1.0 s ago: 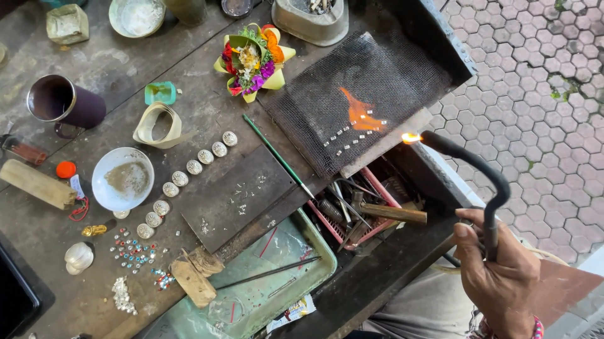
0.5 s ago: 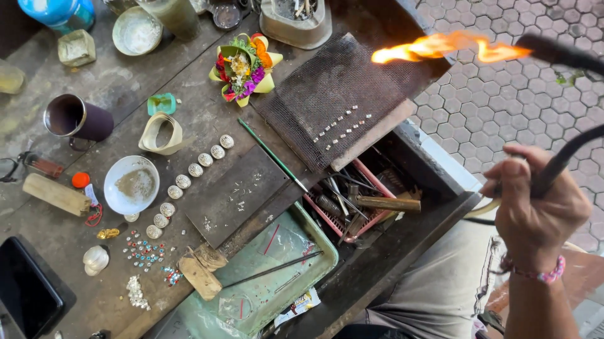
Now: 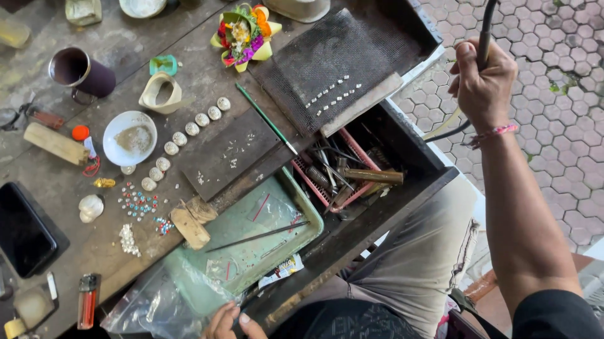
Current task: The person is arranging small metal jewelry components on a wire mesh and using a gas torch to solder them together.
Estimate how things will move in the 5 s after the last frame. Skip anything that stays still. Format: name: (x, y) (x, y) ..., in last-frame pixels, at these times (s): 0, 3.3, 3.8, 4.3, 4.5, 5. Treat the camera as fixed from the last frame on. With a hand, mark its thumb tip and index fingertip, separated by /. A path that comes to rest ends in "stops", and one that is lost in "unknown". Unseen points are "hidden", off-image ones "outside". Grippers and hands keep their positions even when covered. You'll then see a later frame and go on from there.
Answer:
left hand: (241, 312)/(234, 309) (226, 337)/(227, 327) (219, 336)/(225, 330) (216, 336)/(224, 337) (215, 333)/(223, 331) (212, 323)/(220, 321)

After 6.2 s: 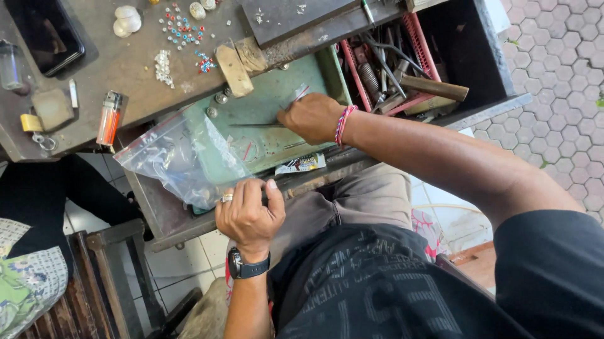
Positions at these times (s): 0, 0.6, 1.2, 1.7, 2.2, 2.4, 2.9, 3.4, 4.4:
long metal tweezers: (279, 125) (287, 99) (488, 27) (480, 35) (478, 31) (473, 29) (339, 135) (305, 169) (314, 176)
left hand: (269, 181)/(263, 189) (273, 181)/(266, 187) (275, 177)/(270, 186) (275, 175)/(273, 185) (277, 176)/(273, 186) (277, 176)/(273, 186) (254, 164)/(244, 145) (246, 148)/(258, 149) (306, 205)/(317, 194)
right hand: (300, 127)/(296, 120) (305, 110)/(306, 101) (508, 45)/(502, 51) (499, 52)/(498, 65) (493, 46)/(490, 58) (486, 43)/(487, 57) (365, 155)/(359, 165) (338, 189)/(332, 197) (321, 161)/(321, 161)

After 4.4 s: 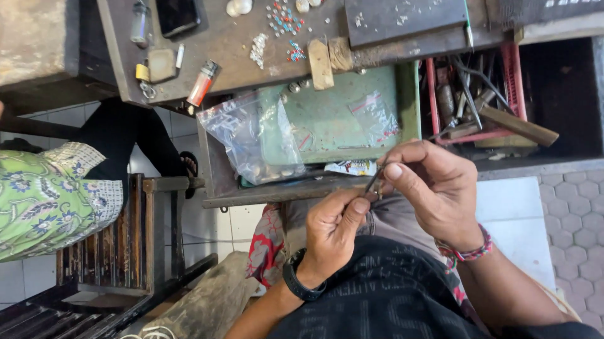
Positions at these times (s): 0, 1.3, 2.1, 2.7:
long metal tweezers: (375, 180) (339, 208) (326, 229) (327, 223)
left hand: (363, 203)/(373, 197) (337, 212)/(354, 197) (324, 228)/(338, 202) (326, 223)/(338, 198)
right hand: (390, 167)/(388, 168) (437, 105)/(434, 101) (495, 121)/(499, 120) (362, 228)/(361, 224)

